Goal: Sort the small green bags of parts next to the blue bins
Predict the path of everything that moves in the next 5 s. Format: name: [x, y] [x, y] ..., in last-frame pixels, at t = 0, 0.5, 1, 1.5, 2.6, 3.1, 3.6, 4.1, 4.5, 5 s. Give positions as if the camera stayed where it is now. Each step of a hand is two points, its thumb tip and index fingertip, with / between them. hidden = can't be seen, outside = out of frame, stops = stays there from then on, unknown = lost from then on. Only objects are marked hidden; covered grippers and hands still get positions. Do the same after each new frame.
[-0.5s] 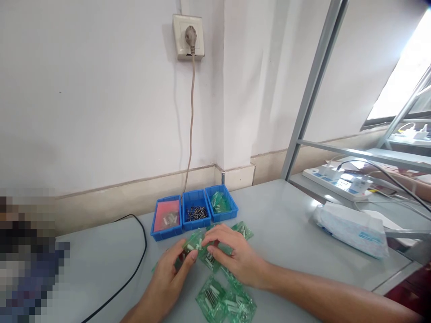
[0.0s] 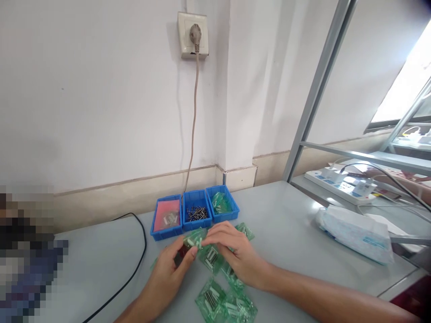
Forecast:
small green bag of parts: [195, 240] [201, 238] [201, 248] [203, 243] [205, 251] [205, 250] [205, 249] [204, 253] stops
left hand: [197, 247]/[195, 254] [191, 248]/[195, 233] [197, 250]/[201, 251] [195, 248]/[201, 241] [195, 253]/[200, 244] [196, 252]/[198, 261] [193, 254]/[197, 240] [194, 258]/[202, 240] [195, 259]/[203, 243] [200, 263]/[205, 246]
right hand: [216, 240]/[203, 247] [210, 241]/[207, 242] [209, 243]/[207, 246] [209, 242]/[210, 247] [216, 251]/[209, 243] [209, 245]/[211, 248] [213, 242]/[208, 248] [214, 251]/[206, 252] [214, 255]/[208, 255] [211, 254]/[211, 255]

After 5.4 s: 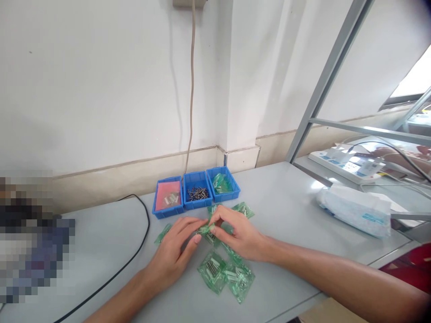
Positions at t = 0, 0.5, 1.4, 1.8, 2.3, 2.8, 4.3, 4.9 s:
small green bag of parts: [205, 230] [207, 231] [206, 232] [204, 230] [201, 226] [199, 226] [202, 232] [206, 211]
left hand: [198, 237]/[208, 223] [199, 237]/[210, 226] [197, 235]/[202, 239] [194, 231]/[197, 237] [198, 234]/[198, 216] [200, 235]/[201, 215] [196, 236]/[203, 224] [191, 229]/[196, 221]
right hand: [213, 228]/[214, 230] [214, 230]/[216, 232] [211, 226]/[213, 230] [213, 226]/[209, 222] [214, 227]/[206, 227] [214, 228]/[204, 227] [209, 228]/[209, 230] [218, 210]/[213, 216]

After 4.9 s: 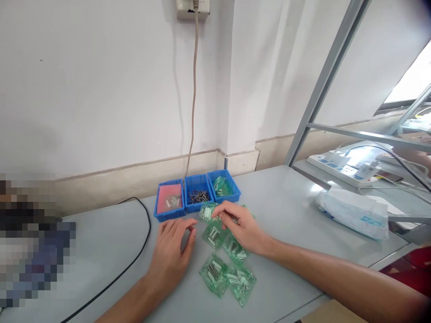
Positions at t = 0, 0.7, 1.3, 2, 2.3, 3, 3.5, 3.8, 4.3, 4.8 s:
small green bag of parts: [208, 214] [222, 185] stops
small green bag of parts: hidden hidden hidden hidden [194, 232] [203, 240] [204, 244] [204, 238] [205, 242] [204, 242]
left hand: [193, 231]/[197, 224] [193, 230]/[191, 225] [198, 235]/[188, 234] [201, 241]/[203, 241] [200, 241]/[207, 229] [200, 244]/[203, 240] [203, 248]/[201, 248] [200, 244]/[201, 231] [199, 245]/[198, 248] [200, 246]/[199, 249]
right hand: [220, 212]/[214, 218] [219, 207]/[216, 194] [219, 215]/[214, 199] [216, 218]/[211, 219] [216, 220]/[213, 224] [210, 244]/[211, 243] [212, 247]/[219, 254] [215, 235]/[223, 245] [213, 240]/[221, 246] [211, 245]/[222, 248]

